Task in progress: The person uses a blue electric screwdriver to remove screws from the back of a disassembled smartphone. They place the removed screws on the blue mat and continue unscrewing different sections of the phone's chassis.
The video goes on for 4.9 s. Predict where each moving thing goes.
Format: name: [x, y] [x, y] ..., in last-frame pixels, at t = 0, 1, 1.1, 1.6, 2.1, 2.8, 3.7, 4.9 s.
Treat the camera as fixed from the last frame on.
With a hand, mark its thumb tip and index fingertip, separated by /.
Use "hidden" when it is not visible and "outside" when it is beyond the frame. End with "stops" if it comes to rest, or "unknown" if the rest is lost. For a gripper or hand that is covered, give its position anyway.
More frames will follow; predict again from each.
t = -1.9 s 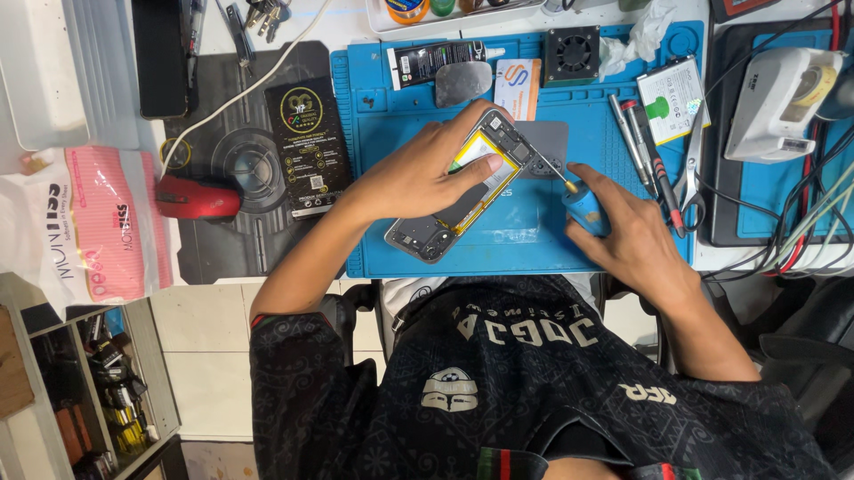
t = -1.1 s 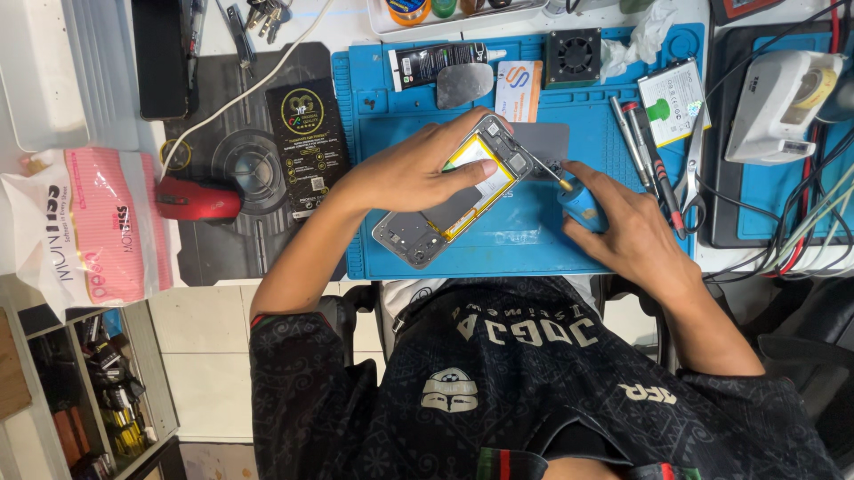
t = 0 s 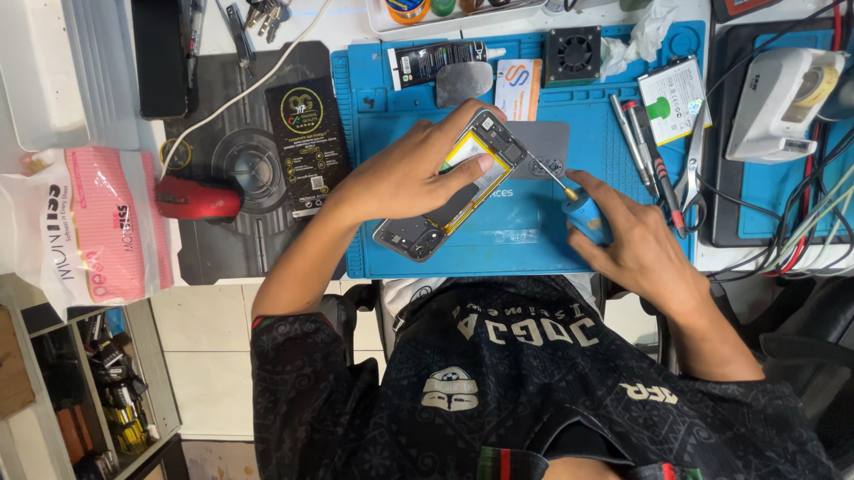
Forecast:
left hand: [490, 163]/[499, 120] [491, 165]/[495, 114] [491, 165]/[497, 118] [494, 169]/[502, 122] [486, 160]/[487, 116] [487, 171]/[490, 131] [484, 176]/[498, 146] [496, 167]/[501, 122]
right hand: [572, 235]/[574, 171] [565, 231]/[569, 168] [567, 233]/[570, 170] [561, 227]/[565, 164] [573, 227]/[574, 166] [567, 230]/[567, 166] [571, 230]/[569, 170] [557, 224]/[564, 165]

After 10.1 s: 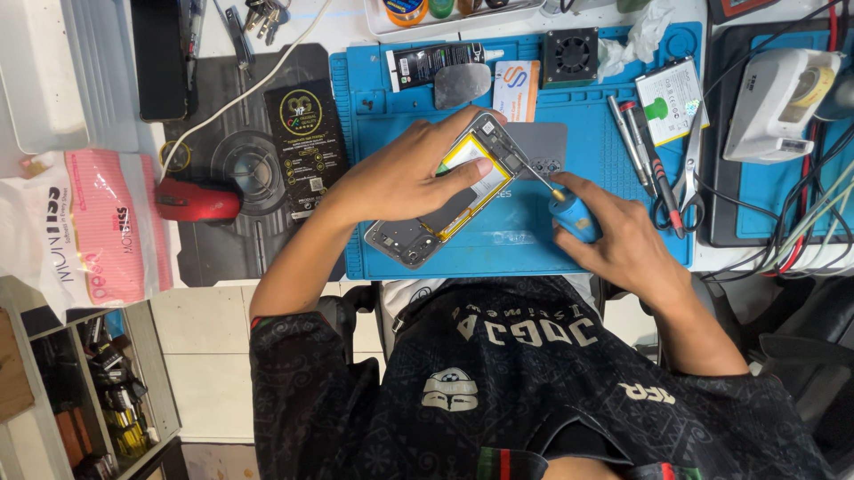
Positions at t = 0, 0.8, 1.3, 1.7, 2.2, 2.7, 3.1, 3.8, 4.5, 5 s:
left hand: [491, 167]/[501, 122] [490, 171]/[498, 127] [476, 172]/[487, 135] [476, 175]/[490, 129] [484, 168]/[492, 122] [483, 171]/[493, 125] [480, 173]/[492, 131] [480, 170]/[485, 134] [488, 170]/[492, 132] [488, 180]/[499, 131]

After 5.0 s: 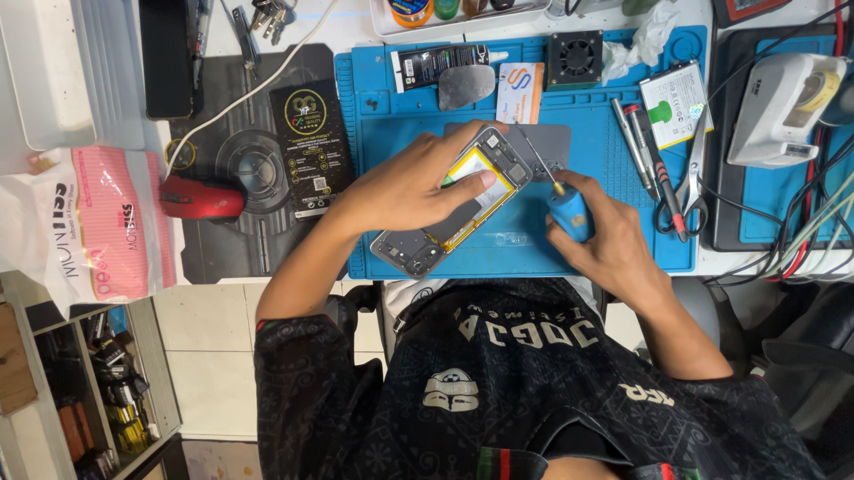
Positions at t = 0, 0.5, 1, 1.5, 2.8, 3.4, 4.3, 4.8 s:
opened smartphone chassis: [451, 200] [439, 198] [425, 201] [447, 206] [479, 238] [486, 225] stops
blue electric screwdriver: [568, 212] [568, 214] [568, 210] [587, 209] [608, 210] [619, 238] [641, 245] [684, 248]
left hand: [490, 181]/[501, 132] [481, 183]/[498, 138] [472, 192]/[503, 148] [490, 206]/[503, 154] [539, 233]/[548, 191] [533, 237]/[515, 226] [540, 238]/[540, 224] [545, 261]/[561, 222]
right hand: [549, 225]/[556, 175] [554, 230]/[553, 174] [557, 230]/[551, 172] [564, 220]/[568, 172] [598, 244]/[590, 178] [616, 278]/[595, 207] [641, 281]/[613, 212] [683, 286]/[652, 219]

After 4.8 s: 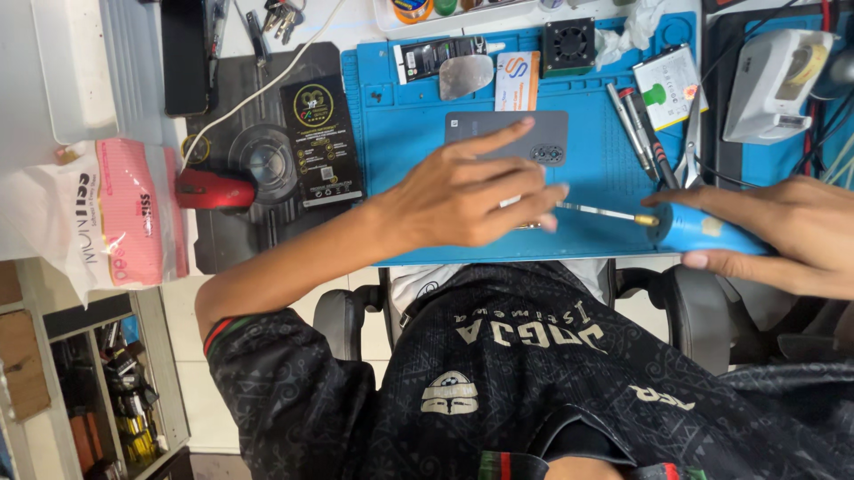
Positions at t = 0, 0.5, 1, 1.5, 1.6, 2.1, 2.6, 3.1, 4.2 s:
blue electric screwdriver: [690, 229] [666, 224] [651, 235] [654, 239] [657, 238] [672, 233] [737, 196] [670, 181] [609, 187]
left hand: [546, 237]/[561, 195] [553, 210]/[566, 189] [537, 217]/[531, 212] [520, 220]/[513, 220] [518, 217]/[510, 220] [532, 220]/[527, 205] [439, 135]/[442, 123] [429, 104]/[432, 103] [391, 96]/[391, 93]
right hand: [690, 266]/[657, 202] [668, 251]/[647, 207] [656, 272]/[628, 199] [655, 283]/[629, 206] [656, 280]/[629, 205] [675, 276]/[653, 205] [720, 230]/[716, 170] [649, 213]/[660, 154] [591, 214]/[601, 166]

